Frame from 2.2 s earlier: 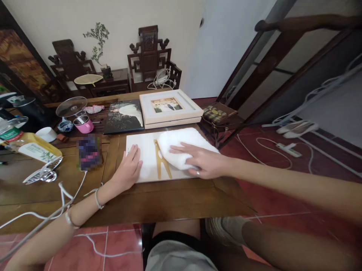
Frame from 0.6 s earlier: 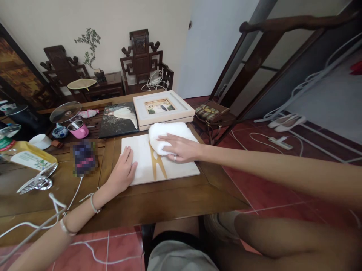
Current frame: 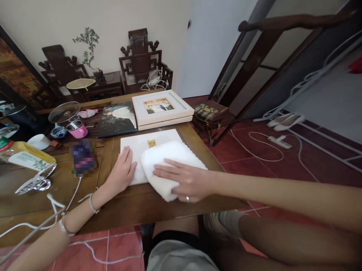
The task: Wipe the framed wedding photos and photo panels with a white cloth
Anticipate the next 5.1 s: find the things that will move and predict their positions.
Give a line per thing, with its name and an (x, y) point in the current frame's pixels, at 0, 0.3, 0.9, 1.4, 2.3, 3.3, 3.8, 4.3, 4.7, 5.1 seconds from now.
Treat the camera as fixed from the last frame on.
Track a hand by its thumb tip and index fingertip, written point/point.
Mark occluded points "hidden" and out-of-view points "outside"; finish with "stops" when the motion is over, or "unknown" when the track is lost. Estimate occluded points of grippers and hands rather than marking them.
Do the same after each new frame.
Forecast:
white cloth: (170, 166) (164, 143) (164, 159) (159, 145) (158, 169) (156, 136) (183, 150) (171, 142) (161, 157) (187, 139)
white photo panel with couple portrait: (152, 148) (152, 148) (152, 148) (152, 148) (152, 148) (152, 148) (152, 148) (152, 148) (134, 158) (156, 156)
right hand: (176, 196)/(171, 193) (164, 163)/(160, 162) (160, 189)/(155, 185) (153, 168)/(147, 163) (164, 203)/(159, 201) (151, 143)/(153, 146) (191, 176)/(190, 179) (165, 156)/(163, 158) (165, 182)/(160, 181) (187, 155)/(185, 159)

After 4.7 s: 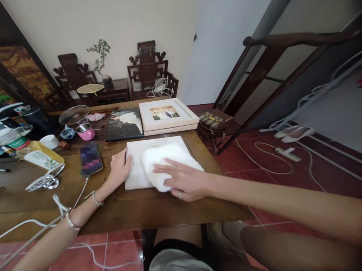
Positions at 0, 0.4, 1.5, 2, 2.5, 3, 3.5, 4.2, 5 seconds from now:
white cloth: (169, 162) (194, 146) (163, 155) (186, 99) (191, 108) (195, 113) (188, 169) stops
white photo panel with couple portrait: (140, 162) (162, 161) (137, 159) (165, 126) (159, 132) (113, 117) (120, 108) (111, 113) (107, 111)
dark photo panel with bride in gown: (124, 123) (124, 123) (124, 123) (124, 123) (124, 123) (124, 123) (124, 123) (124, 123) (114, 125)
left hand: (130, 156)/(129, 148) (127, 155)/(125, 145) (112, 148)/(120, 140) (137, 156)/(139, 146) (125, 151)/(133, 143) (99, 133)/(96, 120) (114, 116)/(111, 109) (109, 125)/(117, 126) (112, 130)/(111, 127)
right hand: (171, 187)/(166, 186) (192, 162)/(190, 166) (158, 186)/(144, 177) (169, 122)/(168, 118) unknown

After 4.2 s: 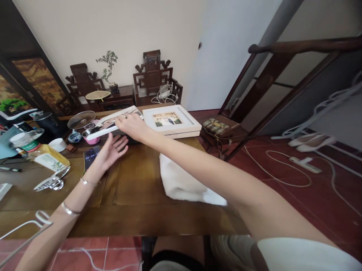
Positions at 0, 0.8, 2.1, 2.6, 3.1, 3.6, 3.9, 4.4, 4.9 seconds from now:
white cloth: (184, 184) (184, 184) (184, 184) (184, 184) (184, 184) (184, 184) (188, 172) (190, 146) (189, 165)
white photo panel with couple portrait: (114, 122) (112, 120) (122, 132) (124, 132) (126, 131) stops
dark photo panel with bride in gown: (129, 140) (117, 133) hidden (128, 199) (128, 196) (125, 194) (127, 199) (143, 191) (156, 179)
right hand: (121, 123)/(119, 124) (123, 120)/(120, 120) (127, 136)/(124, 133) (129, 140)/(127, 136) (126, 147)/(126, 141) (145, 139)/(145, 140) (178, 196)/(162, 185) (202, 161)/(193, 165) (195, 157)/(203, 157)

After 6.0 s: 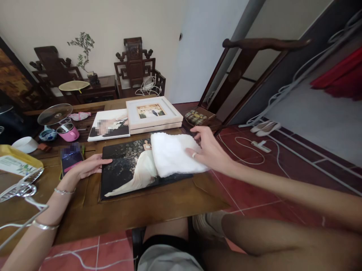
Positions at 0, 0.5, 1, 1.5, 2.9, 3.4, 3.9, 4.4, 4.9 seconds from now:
white cloth: (175, 154) (176, 141) (159, 141) (158, 134) (171, 142) (166, 144) (167, 139) (166, 138) (163, 169)
left hand: (114, 161)/(115, 158) (116, 160)/(114, 158) (117, 159)/(107, 161) (116, 158)/(106, 158) (120, 161)/(107, 154) (120, 162)/(105, 158) (119, 161)/(105, 153) (122, 163)/(120, 151) (115, 161)/(116, 150)
right hand: (188, 151)/(188, 137) (176, 157)/(167, 153) (164, 148)/(162, 150) (161, 135)/(170, 131) (172, 155)/(170, 154) (175, 160)/(170, 161) (178, 158)/(167, 160) (176, 155)/(163, 155) (178, 192)/(172, 196)

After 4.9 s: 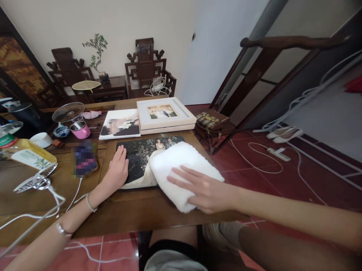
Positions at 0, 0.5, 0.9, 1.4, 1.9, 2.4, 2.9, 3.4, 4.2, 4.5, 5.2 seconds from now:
white cloth: (182, 172) (178, 137) (186, 150) (206, 171) (184, 145) (196, 170) (203, 170) (176, 141) (165, 149) (163, 141) (156, 158)
right hand: (193, 197)/(187, 201) (189, 153)/(177, 154) (200, 173)/(188, 175) (225, 194)/(217, 203) (191, 164)/(180, 164) (217, 194)/(200, 198) (222, 191)/(210, 197) (183, 158)/(170, 156) (167, 169)/(153, 166) (161, 159)/(150, 155) (154, 183)/(142, 179)

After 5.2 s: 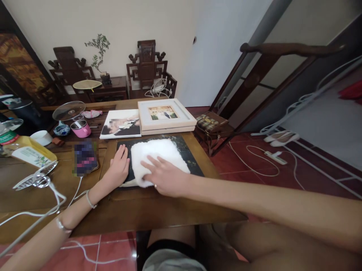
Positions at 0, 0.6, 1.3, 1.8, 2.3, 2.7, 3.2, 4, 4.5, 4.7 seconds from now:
white cloth: (157, 158) (155, 162) (158, 144) (149, 170) (163, 151) (132, 141) (166, 139) (192, 172) (180, 136) (184, 141)
left hand: (128, 158)/(129, 148) (127, 159)/(128, 149) (129, 158)/(129, 148) (123, 151)/(124, 142) (131, 159)/(134, 150) (134, 160)/(137, 155) (130, 160)/(133, 150) (133, 160)/(135, 149) stops
right hand: (155, 182)/(143, 178) (150, 187)/(140, 183) (155, 161)/(144, 157) (149, 195)/(143, 197) (163, 160)/(154, 162) (129, 146)/(123, 150) (173, 151)/(166, 156) (207, 193)/(206, 202) (192, 152)/(181, 151) (192, 158)/(180, 156)

